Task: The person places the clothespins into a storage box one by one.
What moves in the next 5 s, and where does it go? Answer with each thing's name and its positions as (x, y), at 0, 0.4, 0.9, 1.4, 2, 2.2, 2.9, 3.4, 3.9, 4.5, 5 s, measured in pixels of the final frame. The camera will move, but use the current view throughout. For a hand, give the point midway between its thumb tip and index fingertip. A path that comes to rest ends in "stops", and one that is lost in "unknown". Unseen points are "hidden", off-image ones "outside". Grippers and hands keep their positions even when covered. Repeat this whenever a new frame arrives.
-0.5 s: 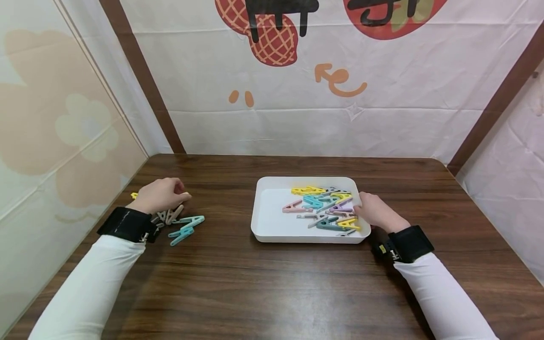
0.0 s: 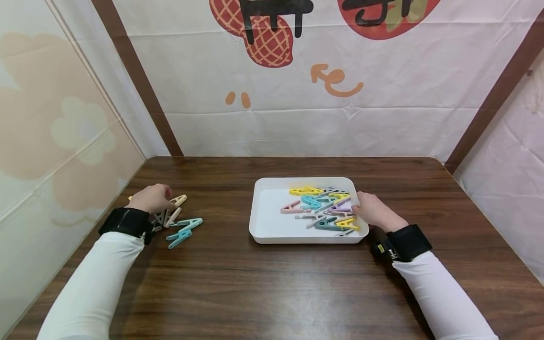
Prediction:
peach clothespin: (178, 200) (180, 199) (181, 199) (180, 189) (218, 177) (239, 176) (278, 189) (283, 190) (285, 190) (276, 192) (276, 192)
left hand: (164, 202) (166, 205) (166, 204) (169, 193) (206, 181) (225, 179) (263, 191) (267, 188) (270, 188) (262, 189) (215, 191)

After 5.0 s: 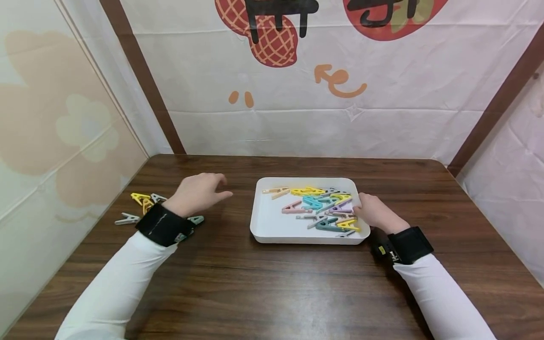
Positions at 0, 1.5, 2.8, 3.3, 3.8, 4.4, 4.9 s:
tan clothespin: hidden (173, 215) (210, 186) (257, 179) (282, 193) (284, 195) (285, 196)
left hand: (217, 189) (167, 210) (202, 192) (247, 186) (270, 196) stops

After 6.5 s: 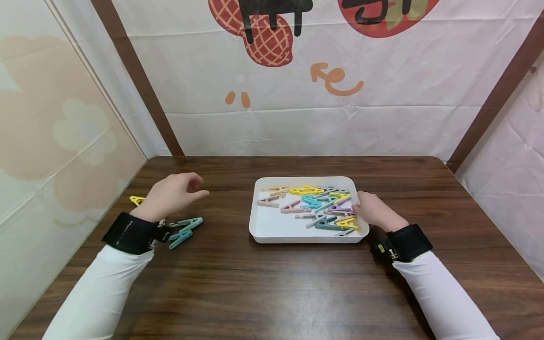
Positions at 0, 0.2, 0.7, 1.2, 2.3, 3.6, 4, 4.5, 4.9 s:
mint green clothespin: (190, 223) (190, 223) (191, 223) (191, 221) (192, 214) (275, 198) (284, 197) (291, 197) (296, 198)
left hand: (196, 190) (187, 202) (176, 222) (176, 222) (179, 216) (261, 201) (269, 201) (275, 198) (278, 198)

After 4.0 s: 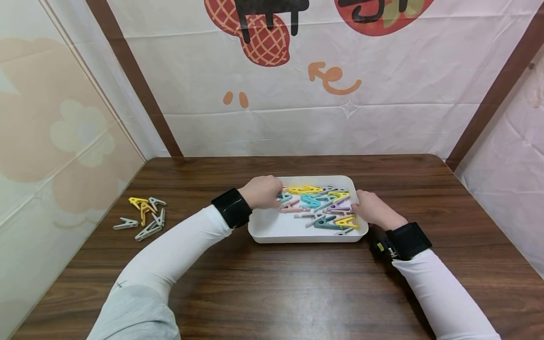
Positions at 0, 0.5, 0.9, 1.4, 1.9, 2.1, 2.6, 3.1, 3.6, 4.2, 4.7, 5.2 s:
mint green clothespin: (283, 196) (289, 197) (294, 197) (291, 196) (282, 198) stops
turquoise clothespin: (178, 238) (178, 238) (178, 238) (178, 238) (178, 238) (178, 238) (178, 238) (179, 238) (179, 237) (199, 218) (247, 204) (265, 213)
left hand: (268, 200) (274, 198) (277, 198) (277, 196) (246, 187) (225, 188) (175, 206) (168, 236) (168, 244) (187, 221) (235, 206) (252, 214)

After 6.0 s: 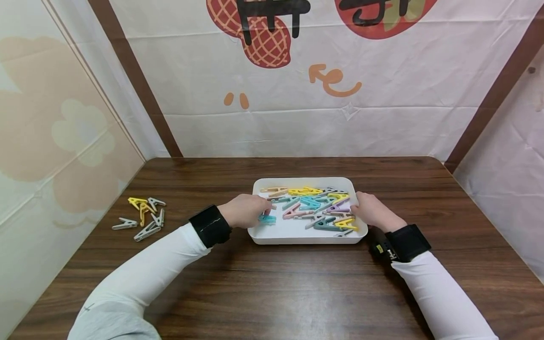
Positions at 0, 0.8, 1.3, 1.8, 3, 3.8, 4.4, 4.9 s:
left hand: (253, 218) (253, 214) (254, 211) (253, 207) (153, 202) (154, 205) (155, 201) (154, 200)

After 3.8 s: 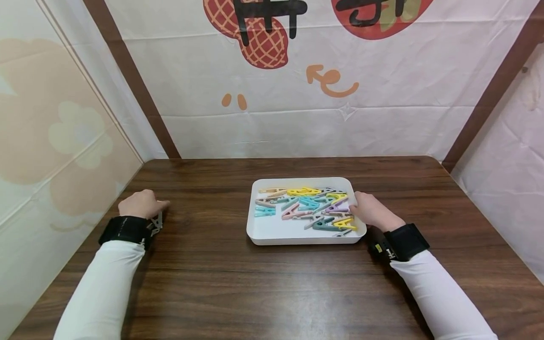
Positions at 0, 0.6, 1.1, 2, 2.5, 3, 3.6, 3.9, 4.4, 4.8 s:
pale gray-blue clothespin: hidden hidden hidden (173, 193) (218, 178) (264, 203) (268, 222) (268, 221) stops
left hand: (152, 207) (153, 202) (152, 202) (161, 199) (205, 183) (246, 206) (250, 223) (251, 221) (251, 216) (252, 216)

